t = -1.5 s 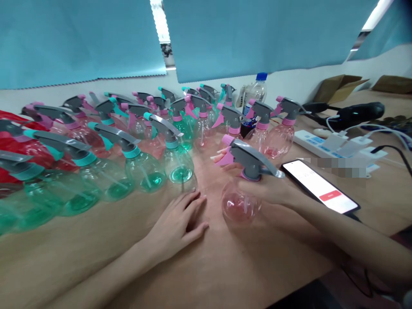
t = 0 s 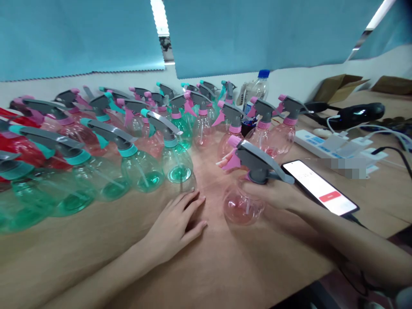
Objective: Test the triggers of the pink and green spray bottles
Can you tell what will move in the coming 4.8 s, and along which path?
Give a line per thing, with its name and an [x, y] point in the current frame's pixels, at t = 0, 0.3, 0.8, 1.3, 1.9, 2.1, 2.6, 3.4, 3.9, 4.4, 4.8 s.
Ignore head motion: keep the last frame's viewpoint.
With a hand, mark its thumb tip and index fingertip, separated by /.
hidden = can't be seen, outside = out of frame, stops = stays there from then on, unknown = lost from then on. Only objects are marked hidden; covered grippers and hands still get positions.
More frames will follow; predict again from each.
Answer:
right hand: [241, 183]/[229, 176] [244, 183]/[252, 186] [242, 183]/[219, 154] [242, 185]/[219, 162] [242, 185]/[227, 174] [242, 186]/[228, 174] [245, 185]/[232, 174] [244, 183]/[222, 163] [236, 179]/[223, 145] [234, 180]/[221, 160] [244, 183]/[229, 176]

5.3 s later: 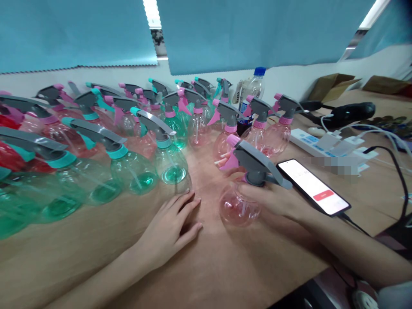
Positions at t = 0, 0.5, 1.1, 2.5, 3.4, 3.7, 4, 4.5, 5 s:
right hand: [239, 186]/[220, 174] [237, 184]/[221, 170] [235, 185]/[214, 151] [238, 185]/[223, 170] [236, 183]/[225, 167] unknown

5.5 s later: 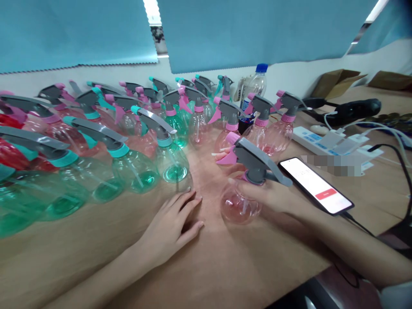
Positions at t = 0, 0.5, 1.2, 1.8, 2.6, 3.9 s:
pink spray bottle with grey head: [247, 187] [247, 188] [246, 189] [247, 191] [246, 192] [199, 146]
right hand: [235, 181]/[222, 166] [235, 182]/[230, 177] [232, 182]/[212, 152] [223, 192]/[221, 167] [243, 216]/[255, 179] [198, 157]/[202, 136]

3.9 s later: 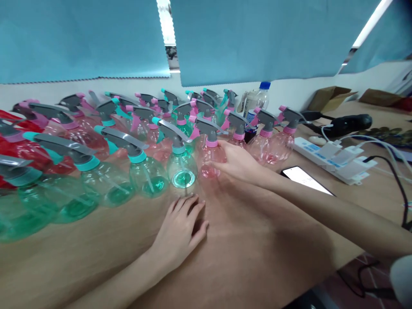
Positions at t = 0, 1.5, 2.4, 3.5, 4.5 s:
pink spray bottle with grey head: [238, 137] [246, 153] [281, 191] [292, 199] [277, 181]
left hand: [204, 221]/[205, 205] [228, 202]/[227, 194] [269, 221]/[256, 183] [234, 236]/[241, 202] [228, 227]/[228, 206]
right hand: [209, 163]/[212, 143] [241, 160]/[246, 146] [277, 196]/[265, 166] [276, 191]/[261, 169] [268, 176]/[256, 161]

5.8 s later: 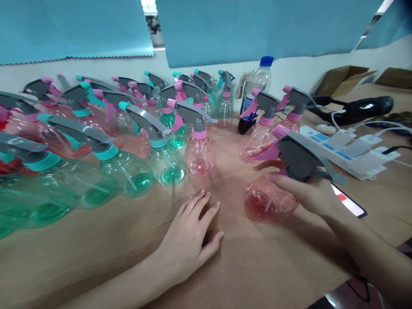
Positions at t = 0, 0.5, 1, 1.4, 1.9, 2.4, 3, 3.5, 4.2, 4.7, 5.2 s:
right hand: [269, 176]/[258, 169] [270, 176]/[265, 172] [264, 177]/[252, 162] [264, 176]/[252, 160] [264, 177]/[253, 161] [268, 178]/[256, 167] [274, 180]/[265, 173] [271, 178]/[267, 183] [266, 177]/[255, 168] [266, 178]/[258, 170] [266, 179]/[263, 174]

